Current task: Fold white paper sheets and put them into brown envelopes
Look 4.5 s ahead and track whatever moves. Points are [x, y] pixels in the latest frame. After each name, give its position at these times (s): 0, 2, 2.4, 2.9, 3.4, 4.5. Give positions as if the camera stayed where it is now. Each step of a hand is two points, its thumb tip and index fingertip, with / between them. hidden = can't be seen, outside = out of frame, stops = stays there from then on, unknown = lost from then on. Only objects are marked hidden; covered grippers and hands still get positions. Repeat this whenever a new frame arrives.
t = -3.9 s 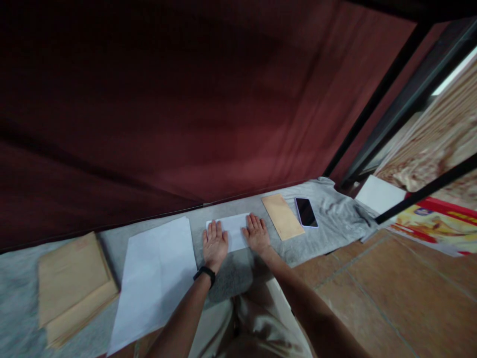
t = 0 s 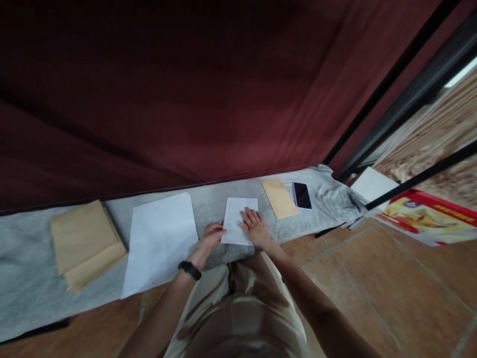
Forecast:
right hand: [242, 225]/[241, 214] [241, 224]/[242, 213] [246, 224]/[245, 212] [239, 218]/[238, 209] [249, 215]/[250, 205] [243, 228]/[244, 216]

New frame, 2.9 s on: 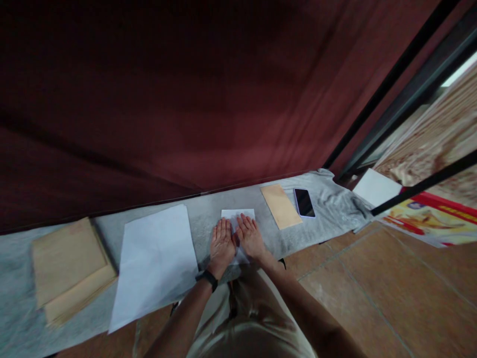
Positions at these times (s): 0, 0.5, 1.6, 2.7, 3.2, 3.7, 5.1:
left hand: [232, 236]/[229, 222] [234, 234]/[229, 220] [232, 227]/[228, 215] [233, 262]/[230, 244] [231, 264]/[227, 246] [229, 260]/[223, 243] [210, 258]/[224, 248]
right hand: [239, 230]/[238, 220] [250, 227]/[251, 214] [244, 241]/[245, 228] [243, 254]/[244, 238] [257, 228]/[256, 219] unknown

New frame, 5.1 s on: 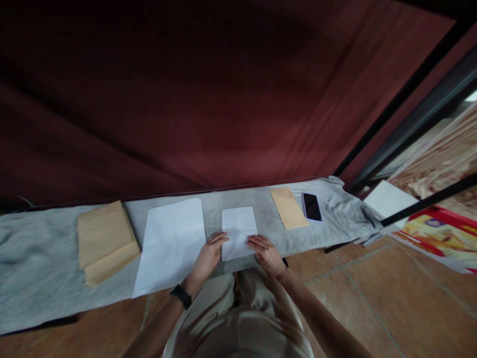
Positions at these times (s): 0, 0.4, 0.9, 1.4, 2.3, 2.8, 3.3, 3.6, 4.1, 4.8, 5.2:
folded white paper sheet: [240, 233] [239, 231] [239, 232] [240, 229] [240, 226] stops
left hand: [219, 247]/[233, 239] [249, 228]/[252, 219] [235, 235]/[237, 223] [228, 251]/[233, 248] [226, 238]/[226, 244] [224, 229]/[225, 225] [226, 228]/[223, 222] stops
right hand: [256, 254]/[245, 244] [257, 255]/[245, 245] [255, 254]/[246, 243] [255, 248]/[248, 245] [256, 233]/[255, 235] [258, 227]/[255, 222] [254, 228]/[251, 221] [241, 232]/[241, 222] [241, 231]/[242, 221] [236, 231]/[238, 219] [247, 229]/[251, 217]

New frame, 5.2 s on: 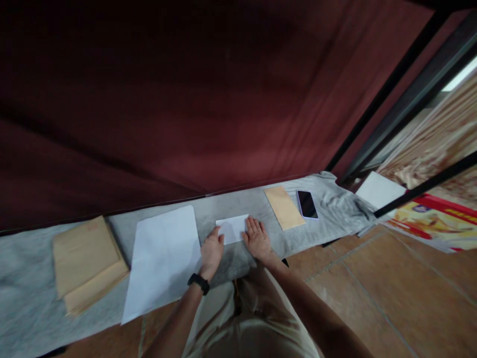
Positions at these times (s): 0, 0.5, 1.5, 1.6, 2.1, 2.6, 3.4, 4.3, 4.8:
folded white paper sheet: [233, 230] [233, 229] [234, 228] [234, 229] [235, 231] [228, 216] [238, 236] stops
left hand: [220, 236]/[218, 228] [220, 236]/[219, 229] [235, 242]/[227, 227] [235, 242]/[227, 227] [240, 244]/[228, 230] unknown
right hand: [244, 234]/[247, 220] [236, 239]/[236, 227] [250, 232]/[251, 223] [250, 231]/[250, 223] [248, 230]/[246, 230] [247, 220]/[246, 217] [252, 236]/[250, 225] [249, 242]/[247, 228] [255, 240]/[254, 226]

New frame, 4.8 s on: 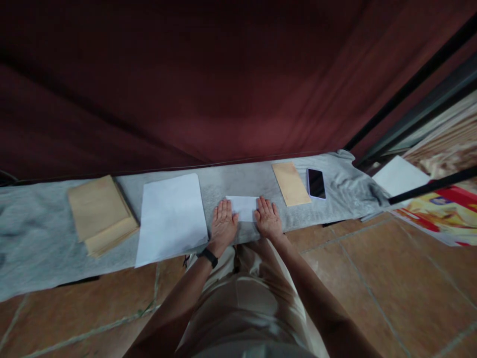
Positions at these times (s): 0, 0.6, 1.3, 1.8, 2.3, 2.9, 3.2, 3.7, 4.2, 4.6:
left hand: [236, 216]/[230, 202] [230, 220]/[225, 206] [235, 215]/[229, 202] [234, 216]/[227, 203] [235, 217]/[228, 203] [227, 206]/[229, 205] [230, 210]/[236, 198] [228, 205]/[223, 198] [230, 211]/[232, 211] [229, 213]/[231, 213]
right hand: [257, 212]/[257, 200] [248, 217]/[248, 205] [252, 217]/[253, 204] [259, 209]/[262, 200] [258, 207]/[256, 208] [258, 198]/[257, 198] [251, 199]/[245, 194] [255, 203]/[254, 203] [235, 216]/[235, 203] [254, 214]/[256, 201]

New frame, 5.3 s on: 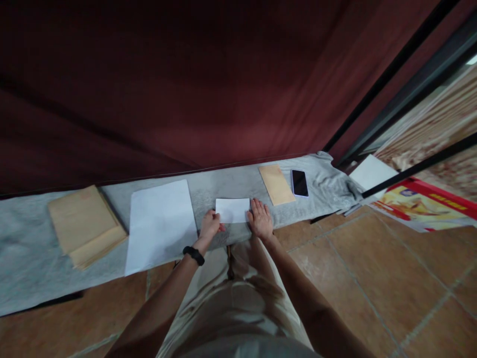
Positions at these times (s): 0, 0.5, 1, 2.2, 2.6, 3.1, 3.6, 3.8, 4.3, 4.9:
folded white paper sheet: [233, 210] [230, 210] [231, 210] [232, 210] [232, 211] [232, 210] [232, 211] [232, 211] [233, 202] [224, 202]
left hand: [219, 216]/[221, 215] [217, 216]/[218, 215] [237, 218]/[232, 207] [232, 219]/[232, 205] [233, 219]/[231, 206] [232, 220]/[232, 207] [231, 224]/[228, 209] [232, 223]/[228, 209] [234, 218]/[226, 202] [226, 202]/[227, 202]
right hand: [250, 213]/[252, 201] [233, 218]/[233, 208] [238, 220]/[235, 208] [238, 214]/[239, 201] [241, 214]/[243, 201] [237, 218]/[235, 206] [245, 214]/[246, 202] [247, 209]/[247, 200] [246, 199]/[244, 201] [239, 205]/[239, 208]

